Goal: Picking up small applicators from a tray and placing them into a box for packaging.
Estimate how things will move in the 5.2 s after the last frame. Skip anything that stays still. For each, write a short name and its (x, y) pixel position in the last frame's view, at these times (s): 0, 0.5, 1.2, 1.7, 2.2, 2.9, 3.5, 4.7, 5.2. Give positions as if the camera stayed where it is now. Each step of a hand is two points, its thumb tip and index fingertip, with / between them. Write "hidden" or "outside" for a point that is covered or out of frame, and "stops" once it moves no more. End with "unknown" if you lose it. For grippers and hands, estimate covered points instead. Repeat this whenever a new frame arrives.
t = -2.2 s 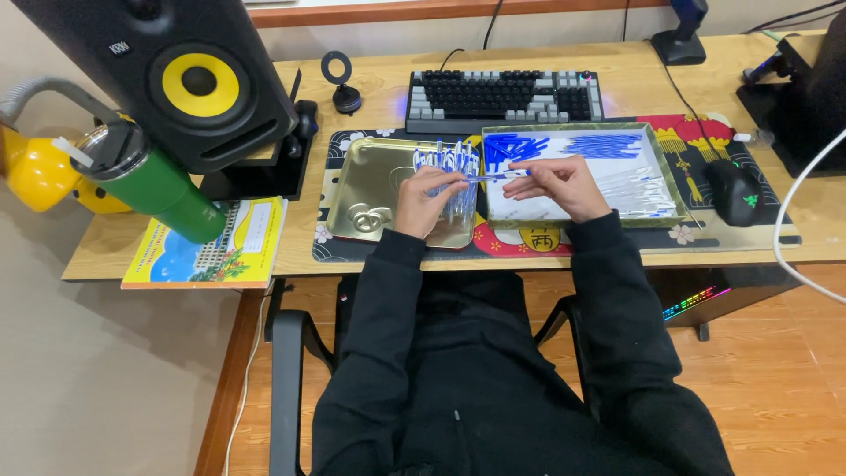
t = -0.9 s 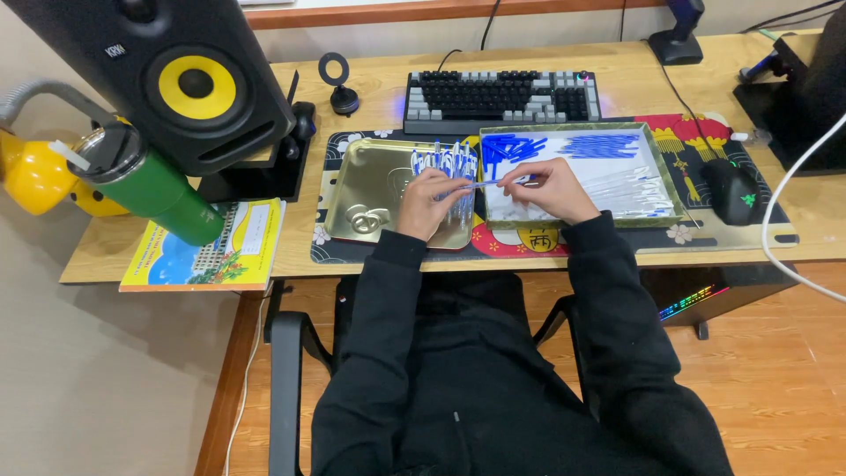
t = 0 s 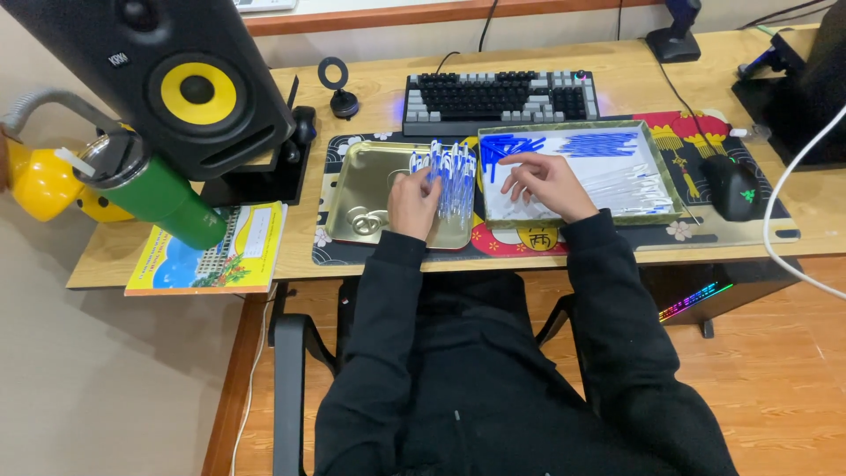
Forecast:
left hand: (439, 180)/(435, 172) (441, 181)/(433, 166) (439, 184)/(434, 168) (439, 184)/(435, 168) (439, 185)/(436, 169) (438, 181)/(434, 167) (439, 184)/(435, 167) (453, 175)/(459, 166) (439, 169)/(444, 159)
right hand: (515, 172)/(500, 161) (509, 181)/(495, 179) (496, 212)/(490, 207) (500, 192)/(498, 203) (567, 161)/(569, 157) (618, 177)/(608, 172) (617, 177)/(617, 175) (500, 150)/(492, 143) (495, 205)/(493, 199)

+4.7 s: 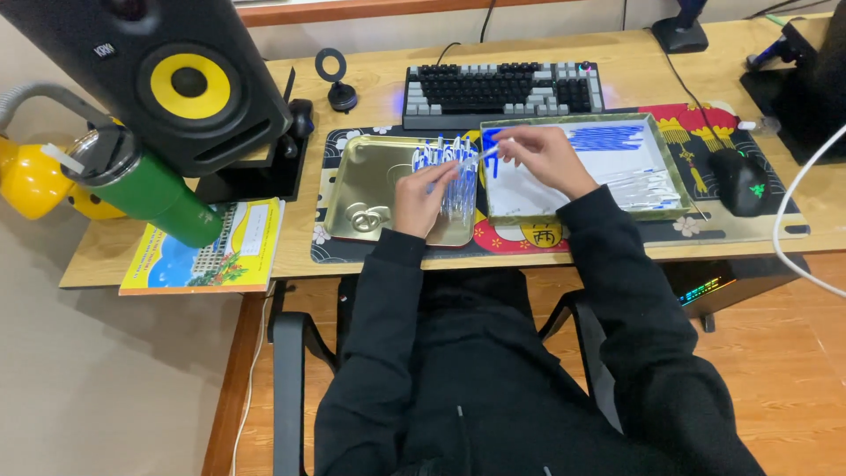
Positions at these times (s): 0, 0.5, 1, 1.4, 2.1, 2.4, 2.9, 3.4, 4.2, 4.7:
clear applicator barrel with white end: (468, 160) (461, 146) (462, 147) (461, 147) (460, 146) (460, 146) (461, 147) (482, 156) (485, 160) (485, 164)
left hand: (455, 172)/(461, 162) (440, 165)/(445, 155) (442, 166)/(446, 157) (440, 165)/(445, 156) (439, 166)/(445, 156) (439, 165)/(444, 156) (439, 166)/(444, 156) (454, 170)/(461, 164) stops
right hand: (503, 145)/(494, 139) (498, 202)/(496, 196) (499, 215)/(496, 209) (499, 214)/(493, 209) (500, 212)/(494, 206) (503, 207)/(498, 201) (507, 183)/(500, 174) (531, 135)/(525, 133) (527, 143)/(523, 140) (522, 150)/(517, 146)

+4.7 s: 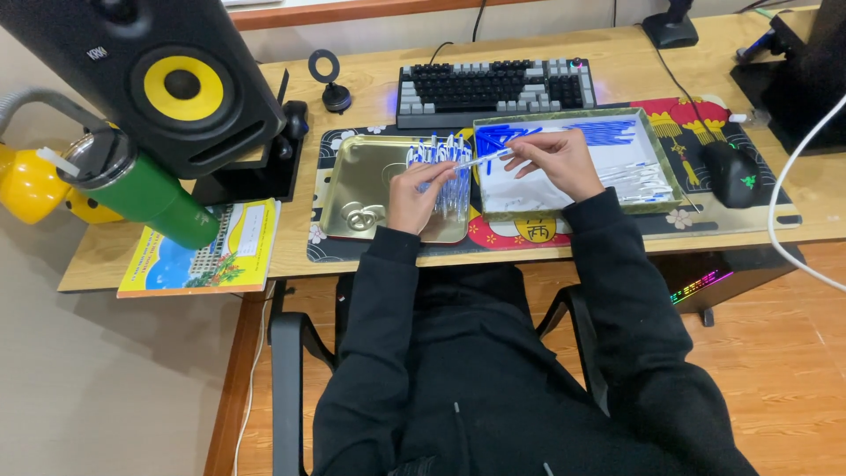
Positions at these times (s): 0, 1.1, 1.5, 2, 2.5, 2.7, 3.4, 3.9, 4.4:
clear applicator barrel with white end: (477, 160) (479, 160) (479, 160) (480, 160) (480, 160) (480, 158) (448, 132) (471, 148) (472, 149)
right hand: (513, 146)/(509, 142) (516, 149)/(502, 142) (517, 149)/(503, 143) (517, 149)/(503, 144) (518, 146)/(503, 144) (518, 145)/(503, 139) (510, 152)/(497, 152) (510, 159)/(502, 155) (536, 149)/(533, 143)

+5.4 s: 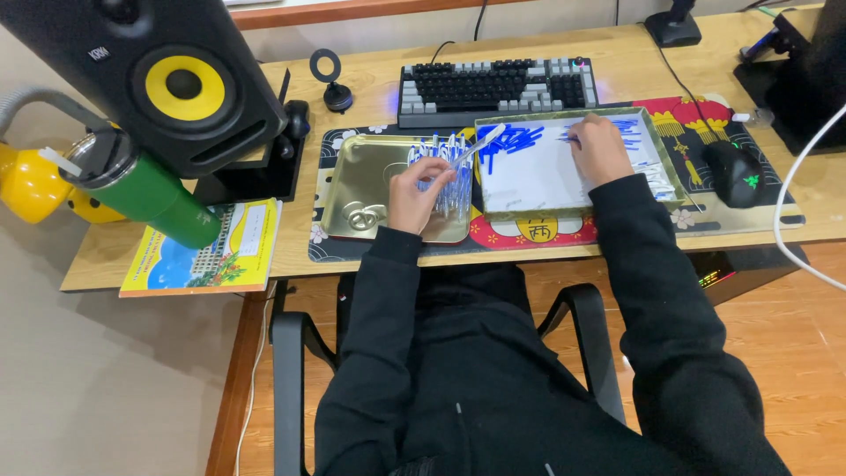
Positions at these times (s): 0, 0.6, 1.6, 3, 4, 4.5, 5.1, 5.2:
right hand: (574, 143)/(571, 138) (584, 141)/(578, 136) (593, 144)/(588, 141) (583, 145)/(587, 144) (551, 165)/(557, 158) (548, 170)/(559, 164) (551, 153)/(559, 148) (554, 151)/(558, 143)

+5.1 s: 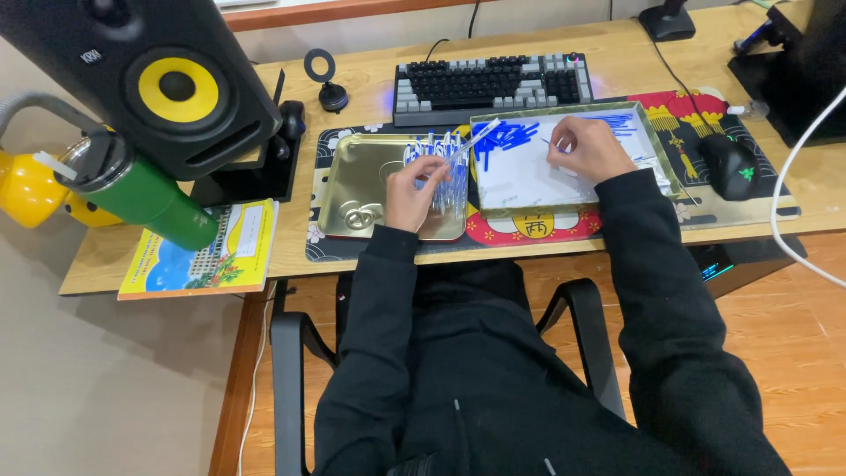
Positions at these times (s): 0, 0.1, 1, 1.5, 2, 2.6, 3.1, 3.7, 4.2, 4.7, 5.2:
thin blue refill stick: (558, 145) (557, 144) (573, 120) (582, 115) (550, 127) (513, 143) hidden hidden hidden hidden hidden
right hand: (546, 149)/(554, 144) (549, 148)/(554, 139) (558, 123)/(559, 118) (573, 112)/(558, 112) (552, 120)/(534, 123) (530, 144)/(519, 138) (530, 148)/(525, 137) (535, 149)/(535, 142) (536, 146)/(535, 143) (534, 129)/(527, 117) (544, 119)/(537, 115)

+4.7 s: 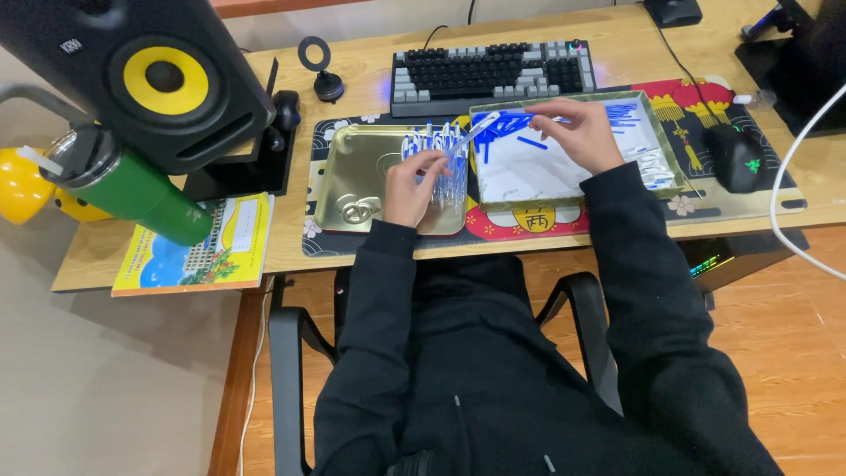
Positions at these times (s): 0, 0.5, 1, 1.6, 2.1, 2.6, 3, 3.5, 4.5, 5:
clear applicator barrel with white end: (469, 138) (479, 144) (480, 145) (484, 145) (480, 144) (482, 147) stops
short blue plastic cap: (527, 111) (525, 122) (526, 121) (522, 127) (525, 123) (529, 123) (526, 126) (531, 122) (528, 131) (521, 143)
right hand: (535, 119)/(528, 107) (546, 109)/(538, 104) (545, 111)/(539, 107) (532, 123)/(529, 123) (543, 113)/(538, 113) (545, 113)/(540, 110) (543, 116)/(538, 113) (548, 111)/(542, 108) (542, 120)/(537, 125) (530, 139)/(526, 142)

